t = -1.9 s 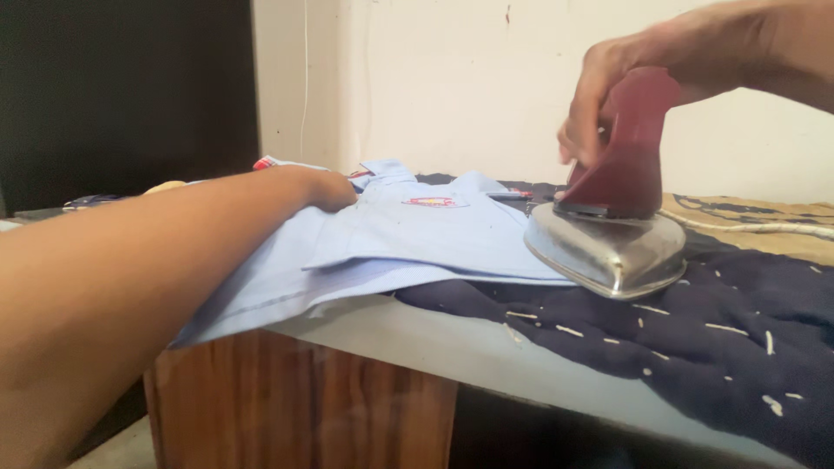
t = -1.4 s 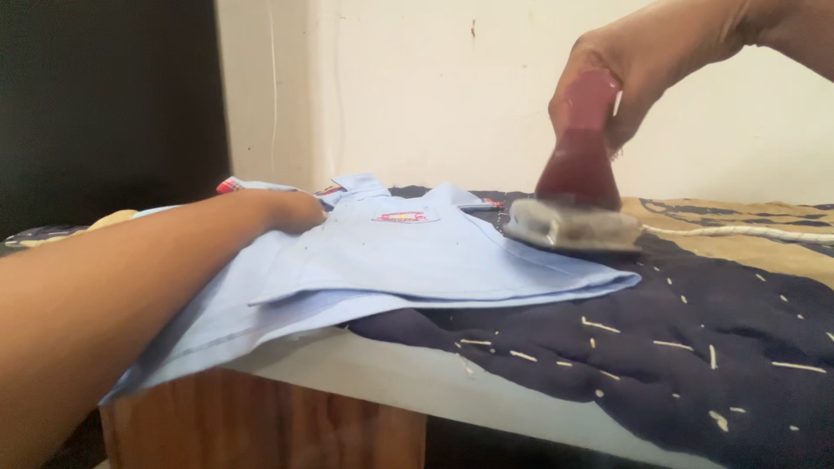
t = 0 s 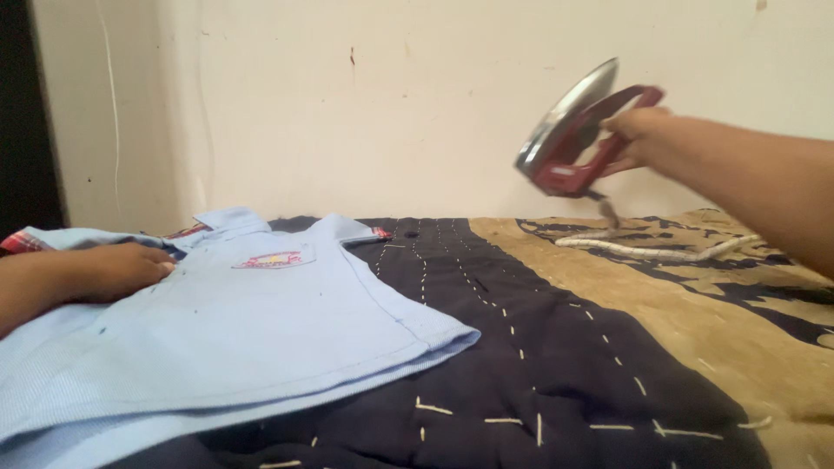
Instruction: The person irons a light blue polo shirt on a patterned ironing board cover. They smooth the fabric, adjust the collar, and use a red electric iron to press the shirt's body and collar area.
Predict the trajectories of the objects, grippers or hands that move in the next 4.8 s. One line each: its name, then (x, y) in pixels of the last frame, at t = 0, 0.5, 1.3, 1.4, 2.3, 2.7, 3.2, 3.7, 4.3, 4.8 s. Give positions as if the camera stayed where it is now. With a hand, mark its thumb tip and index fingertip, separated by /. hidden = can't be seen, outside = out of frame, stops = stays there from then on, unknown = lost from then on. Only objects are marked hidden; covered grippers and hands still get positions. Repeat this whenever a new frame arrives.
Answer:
red electric iron: (582, 137) (529, 178) (490, 178) (478, 183) stops
light blue polo shirt: (208, 319) (208, 319) (152, 316) (143, 316) (155, 324) (214, 329) (199, 335) (232, 317) (215, 314) (214, 315)
left hand: (165, 267)/(166, 267) (180, 264)/(186, 263) (48, 246)/(58, 238) (12, 271)/(29, 215) (124, 218)/(130, 223) (186, 230)/(164, 238) (128, 178)/(114, 177) (155, 208)/(142, 204) (211, 179)/(228, 160) (248, 231)/(245, 216)
right hand: (604, 124)/(615, 126) (546, 166)/(556, 175) (530, 141)/(572, 101) (534, 126)/(571, 92) (193, 224)/(180, 221) (176, 272)/(196, 264) (175, 282)/(188, 278) (234, 240)/(231, 229) (224, 246)/(221, 242) (264, 197)/(267, 206)

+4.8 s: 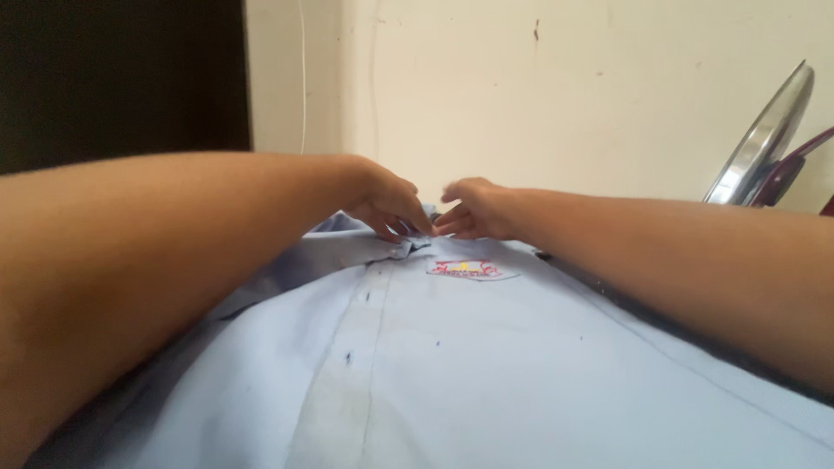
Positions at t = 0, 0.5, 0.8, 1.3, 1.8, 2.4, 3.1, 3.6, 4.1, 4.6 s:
light blue polo shirt: (397, 326) (385, 326) (376, 324) (327, 326) (315, 355) (395, 308) (399, 315) (393, 309) (391, 300) (417, 319)
navy and tan quilted cover: (652, 319) (652, 319) (652, 319) (652, 319) (652, 319) (652, 319) (177, 303) (102, 270) (95, 343) (89, 433)
left hand: (429, 231)/(419, 214) (341, 270)/(337, 227) (231, 286)/(229, 242) (234, 191)/(243, 196) (188, 220)/(194, 211) (164, 241)/(123, 235) (181, 262)/(131, 287) (134, 226)/(116, 221) (131, 241)/(126, 238) (273, 175)/(265, 178)
right hand: (441, 194)/(437, 205) (412, 237)/(405, 199) (427, 243)/(399, 240) (244, 286)/(197, 157) (326, 252)/(258, 241) (458, 258)/(404, 266) (454, 284)/(406, 274) (448, 288)/(397, 264) (449, 288)/(427, 279) (462, 333)/(426, 323)

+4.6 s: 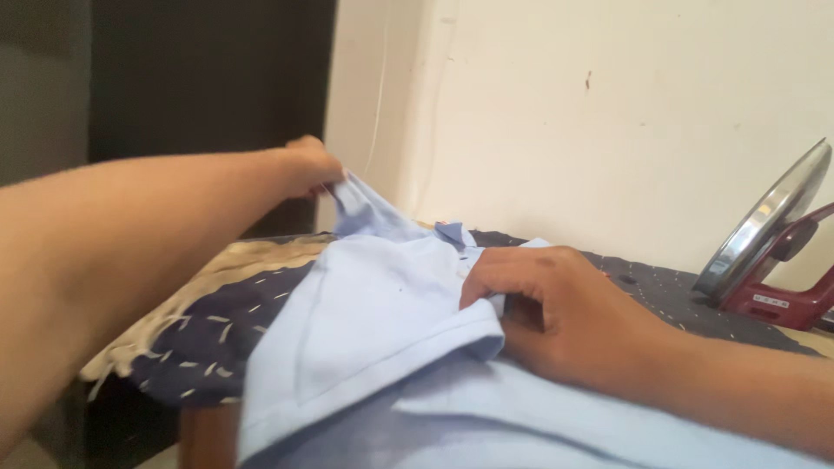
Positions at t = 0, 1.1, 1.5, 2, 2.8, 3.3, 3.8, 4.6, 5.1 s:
light blue polo shirt: (450, 319) (462, 337) (462, 333) (458, 335) (457, 330) (488, 325) (468, 330) (450, 342) (454, 337)
left hand: (340, 181)/(332, 182) (338, 194)/(338, 207) (305, 204)/(286, 208) (315, 215)/(308, 224) (287, 189)/(287, 184) (300, 188)/(301, 165) (436, 223)/(427, 212) (417, 228)/(411, 220) (440, 208)/(445, 204)
right hand: (494, 327)/(468, 316) (529, 366)/(504, 345) (519, 359)/(499, 338) (526, 358)/(500, 339) (541, 338)/(532, 309) (486, 200)/(481, 198) (476, 253)/(466, 243) (477, 260)/(462, 238) (473, 234)/(461, 210)

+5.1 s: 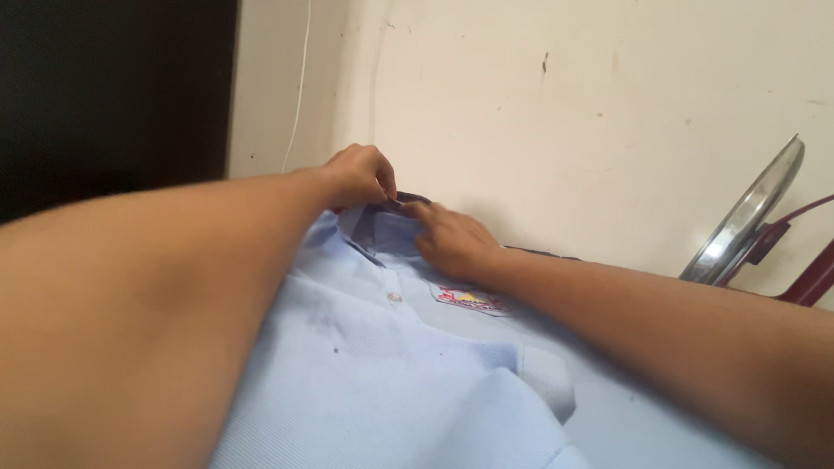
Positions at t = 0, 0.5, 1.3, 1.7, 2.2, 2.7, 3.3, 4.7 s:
left hand: (381, 202)/(387, 198) (363, 196)/(373, 192) (381, 192)/(373, 200) (394, 189)/(387, 196) (394, 180)/(391, 192) (391, 174)/(369, 178) (348, 224)/(332, 223) (357, 196)/(351, 202)
right hand: (420, 234)/(406, 205) (449, 242)/(446, 232) (448, 207)/(436, 214) (433, 203)/(433, 210) (445, 191)/(433, 202) (457, 201)/(450, 191) (459, 219)/(449, 205) (408, 231)/(387, 237)

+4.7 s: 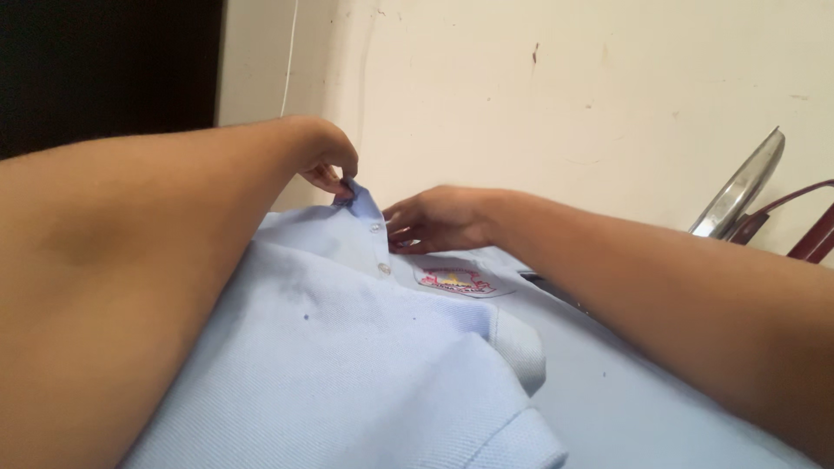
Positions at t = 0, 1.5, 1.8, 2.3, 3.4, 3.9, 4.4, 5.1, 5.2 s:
light blue polo shirt: (380, 332) (381, 325) (392, 315) (406, 315) (404, 319) (378, 328) (376, 331) (378, 309) (378, 309)
left hand: (346, 184)/(341, 190) (283, 201)/(291, 186) (186, 191)/(153, 209) (191, 200)/(165, 209) (176, 226)/(135, 224) (349, 212)/(330, 213) (343, 212)/(338, 210) (330, 195)/(323, 188) (295, 202)/(293, 187)
right hand: (393, 216)/(373, 223) (376, 249)/(358, 239) (381, 250)/(363, 238) (391, 250)/(369, 237) (461, 212)/(433, 205) (497, 254)/(524, 260) (535, 224)/(523, 214) (462, 227)/(451, 206) (416, 225)/(413, 206)

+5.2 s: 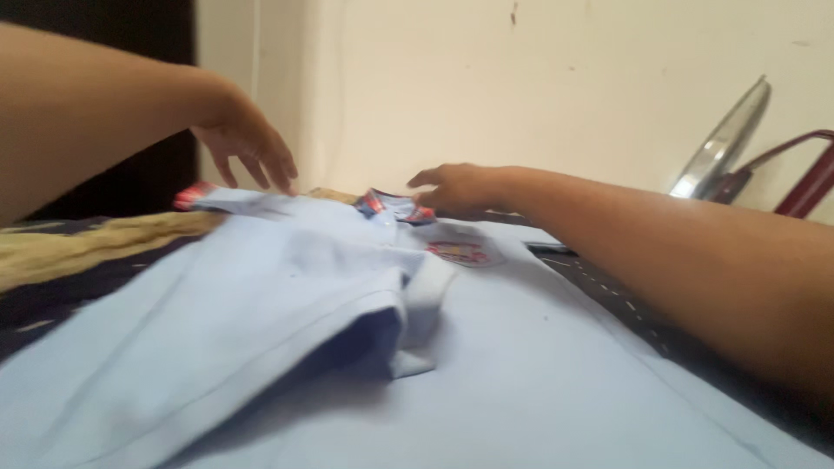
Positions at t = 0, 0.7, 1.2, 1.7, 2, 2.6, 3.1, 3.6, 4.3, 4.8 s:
light blue polo shirt: (384, 289) (410, 271) (317, 273) (278, 301) (227, 302) (226, 319) (252, 328) (265, 329) stops
left hand: (297, 191)/(294, 177) (267, 218)/(276, 203) (162, 350)/(175, 281) outside outside outside outside (233, 238)/(299, 215) (232, 229)/(241, 233) (153, 214)/(144, 223)
right hand: (418, 205)/(414, 187) (428, 221)/(380, 195) (335, 330)/(339, 227) (379, 361)/(283, 330) (303, 329)/(257, 314) (395, 424)/(380, 405) (418, 402)/(359, 420) (256, 414)/(285, 304) (288, 410)/(279, 314) (293, 400)/(301, 314)

